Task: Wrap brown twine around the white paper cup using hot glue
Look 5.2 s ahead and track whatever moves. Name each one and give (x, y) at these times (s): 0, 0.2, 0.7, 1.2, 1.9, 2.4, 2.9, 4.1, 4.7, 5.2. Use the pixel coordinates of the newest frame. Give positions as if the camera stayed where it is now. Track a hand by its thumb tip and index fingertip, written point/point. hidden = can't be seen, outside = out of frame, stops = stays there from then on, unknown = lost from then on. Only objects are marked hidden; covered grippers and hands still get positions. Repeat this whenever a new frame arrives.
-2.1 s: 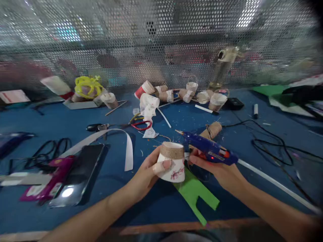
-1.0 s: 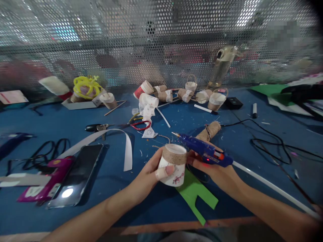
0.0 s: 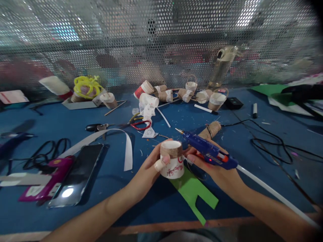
white printed paper cup with twine band: (172, 159) (171, 159) (168, 157) (166, 155) (162, 153) (162, 152) (162, 151) (162, 152) stops
blue hot glue gun with orange trigger: (208, 149) (208, 150) (208, 154) (212, 160) (216, 169) (215, 173) (213, 173) (216, 171) (217, 171) (218, 169)
left hand: (169, 155)/(172, 142) (165, 150)/(171, 143) (159, 142)/(167, 139) (166, 153)/(169, 143) (162, 156)/(160, 138) (166, 157)/(161, 139) (169, 157)/(157, 138) (161, 155)/(162, 140) (159, 154)/(163, 137) (158, 152)/(165, 136)
right hand: (187, 156)/(193, 154) (187, 157)/(192, 155) (186, 159)/(192, 158) (190, 163)/(197, 164) (202, 166)/(214, 172) (202, 167)/(215, 172) (203, 167)/(215, 172) (205, 166)/(217, 171) stops

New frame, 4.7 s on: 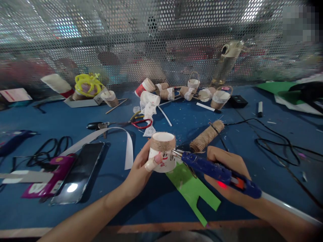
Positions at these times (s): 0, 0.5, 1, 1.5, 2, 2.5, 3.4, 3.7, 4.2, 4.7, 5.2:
white printed paper cup with twine band: (163, 152) (163, 153) (163, 152) (166, 154) (166, 153) (166, 153) (168, 156) (168, 157) (170, 160) (171, 161) (171, 163)
blue hot glue gun with orange trigger: (219, 172) (219, 169) (222, 158) (219, 155) (220, 164) (226, 159) (221, 153) (218, 152) (216, 151) (211, 153) (208, 154)
left hand: (160, 153)/(164, 136) (158, 152)/(166, 135) (160, 149)/(166, 134) (168, 154)/(168, 140) (169, 155)/(167, 140) (170, 154)/(167, 140) (171, 153)/(171, 144) (170, 153)/(172, 144) (171, 155)/(173, 145) (171, 157)/(174, 144) (172, 158)/(175, 147)
right hand: (205, 169)/(220, 174) (205, 167)/(220, 172) (204, 160)/(210, 164) (191, 164)/(197, 157) (194, 162)/(202, 157) (199, 160)/(206, 155) (196, 158)/(202, 155) (193, 158)/(200, 154) (193, 157)/(198, 155) (191, 161)/(197, 155) (190, 160)/(196, 155)

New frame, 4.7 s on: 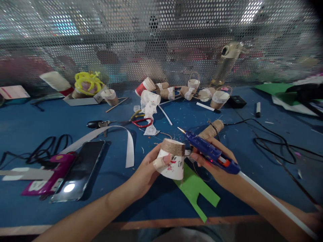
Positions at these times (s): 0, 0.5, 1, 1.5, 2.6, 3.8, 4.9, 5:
white printed paper cup with twine band: (172, 159) (172, 160) (173, 161) (174, 162) (173, 158) (133, 132) (156, 145) (157, 146)
blue hot glue gun with orange trigger: (211, 151) (209, 153) (207, 154) (206, 155) (209, 154) (194, 172) (188, 181) (188, 181)
left hand: (172, 155)/(175, 143) (173, 155)/(176, 145) (174, 157)/(177, 146) (176, 160)/(178, 148) (178, 161)/(175, 144) (127, 131)/(133, 124) (151, 150)/(154, 129) (153, 152)/(156, 130)
right hand: (192, 159)/(198, 153) (190, 158)/(196, 153) (190, 158)/(197, 155) (192, 159)/(196, 156) (191, 158)/(196, 152) (200, 168)/(193, 166) (204, 172)/(189, 165) (209, 163)/(202, 167)

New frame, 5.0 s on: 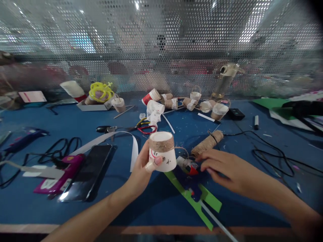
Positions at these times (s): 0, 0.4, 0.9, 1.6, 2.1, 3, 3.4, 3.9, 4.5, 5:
white printed paper cup with twine band: (162, 151) (167, 158) (169, 159) (173, 168) (173, 170) (172, 168) (172, 166) (171, 167) (177, 175) (179, 177)
small twine-wrapped cup basket with handle: (219, 112) (219, 112) (217, 111) (190, 113) (189, 121) (194, 116) (194, 116) (194, 116) (193, 116) (139, 141)
left hand: (159, 157)/(161, 137) (164, 166)/(167, 142) (166, 167)/(168, 143) (171, 180)/(175, 152) (171, 183)/(177, 153) (168, 180)/(174, 153) (168, 178)/(174, 150) (168, 182)/(173, 151) (176, 195)/(180, 158) (179, 197)/(183, 159)
right hand: (210, 171)/(203, 175) (230, 115)/(231, 122) (216, 117)/(218, 114) (195, 125)/(191, 123) (190, 130)/(191, 129) (191, 125)/(199, 126) (199, 95)/(199, 93) (198, 96)/(197, 97) (190, 121)/(197, 124) (144, 155)/(150, 151)

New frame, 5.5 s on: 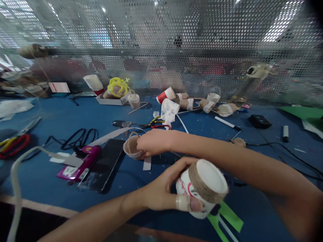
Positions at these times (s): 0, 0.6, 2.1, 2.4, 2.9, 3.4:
white printed paper cup with twine band: (201, 189) (203, 190) (189, 159) (183, 152) stops
blue hot glue gun with orange trigger: (217, 200) (217, 200) (217, 200) (217, 200) (219, 192) (256, 203)
left hand: (203, 227)/(205, 167) (203, 220)/(206, 170) (193, 174)/(187, 144) (189, 164)/(180, 138) (188, 165)/(185, 141) (187, 164)/(185, 142)
right hand: (143, 158)/(145, 153) (141, 152)/(138, 152) (233, 195)/(221, 193) (223, 190)/(211, 183) (230, 187)/(209, 177) (245, 205)/(239, 192)

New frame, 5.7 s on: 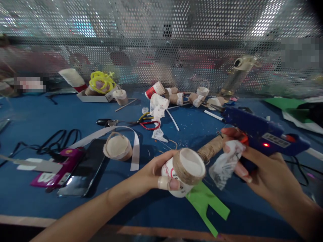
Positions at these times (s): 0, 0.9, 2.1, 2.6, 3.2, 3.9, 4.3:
white printed paper cup with twine band: (184, 172) (179, 162) (179, 159) (175, 154) (177, 152) (176, 154) (175, 154)
blue hot glue gun with orange trigger: (261, 133) (226, 124) (233, 153) (226, 179) (207, 181) (239, 153) (239, 158)
small crumpled white paper scrap: (226, 163) (187, 124) stops
left hand: (179, 191)/(190, 159) (180, 177)/(181, 148) (183, 173)/(180, 148) (175, 163)/(177, 146) (171, 164)/(177, 146) (181, 159)/(174, 145) (171, 150)/(176, 144)
right hand: (229, 141)/(212, 136) (209, 126)/(209, 126) (210, 156)/(201, 152) (199, 192)/(191, 172) (191, 197)/(184, 170) (213, 155)/(207, 151) (215, 160)/(204, 158)

